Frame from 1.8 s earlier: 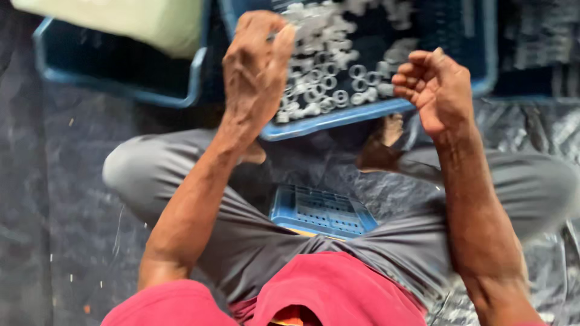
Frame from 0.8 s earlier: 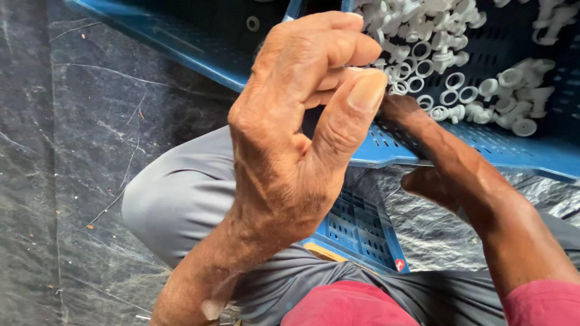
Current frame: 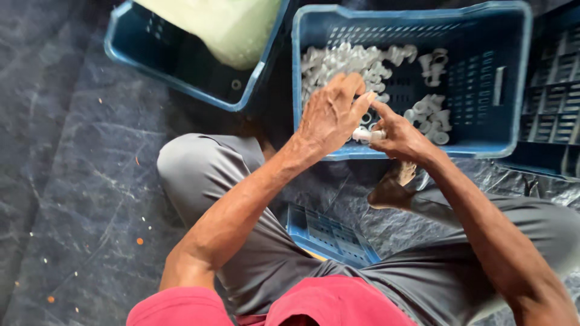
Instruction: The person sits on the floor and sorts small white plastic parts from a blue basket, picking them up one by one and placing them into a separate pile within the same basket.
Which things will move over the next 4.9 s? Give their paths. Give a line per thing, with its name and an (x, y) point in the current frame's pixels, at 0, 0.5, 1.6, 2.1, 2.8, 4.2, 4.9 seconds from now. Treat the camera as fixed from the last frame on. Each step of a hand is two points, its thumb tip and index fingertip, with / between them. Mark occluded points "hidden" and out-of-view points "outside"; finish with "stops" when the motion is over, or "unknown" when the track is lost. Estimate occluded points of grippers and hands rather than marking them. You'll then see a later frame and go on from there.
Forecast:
white plastic fitting: (366, 135) (394, 137) (380, 121) (383, 125) (371, 108) hidden hidden
left hand: (369, 96)/(358, 93) (405, 111)/(382, 117) (388, 96)/(364, 104) (389, 98)/(367, 109) (372, 79)/(350, 91) (326, 22)/(320, 42) (292, 15)/(294, 20)
right hand: (371, 144)/(366, 95) (426, 128)/(399, 119) (426, 158)/(400, 125) (394, 136)/(377, 122) (384, 174)/(365, 142) (368, 127)/(366, 125) (324, 141)/(318, 131)

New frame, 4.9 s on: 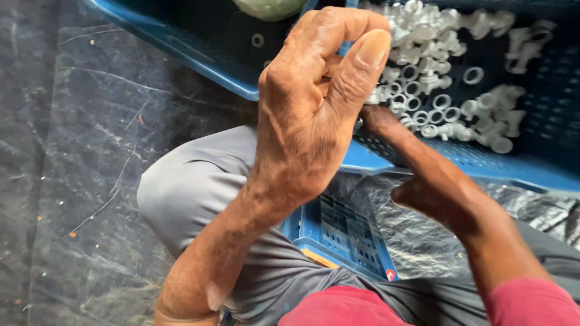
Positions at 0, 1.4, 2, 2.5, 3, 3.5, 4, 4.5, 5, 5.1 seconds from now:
white plastic fitting: hidden (434, 139) (418, 137) (411, 145) hidden hidden hidden hidden hidden hidden
white plastic fitting: hidden hidden hidden hidden hidden hidden hidden (470, 184) (460, 199) (459, 206)
left hand: (379, 51)/(375, 45) (495, 164)/(452, 158) (486, 168)/(442, 164) (482, 184)/(445, 172) (497, 171)/(483, 139) (465, 100)/(441, 82) (414, 71)/(398, 69) (478, 186)/(461, 162) (480, 192)/(450, 181) (479, 175)/(445, 170)
right hand: (356, 129)/(352, 113) (544, 276)/(515, 193) (559, 230)/(479, 171) (479, 186)/(471, 164) outside (458, 112)/(465, 101) (415, 99)/(421, 86) (478, 165)/(454, 161) (465, 205)/(453, 189) (478, 239)/(486, 196)

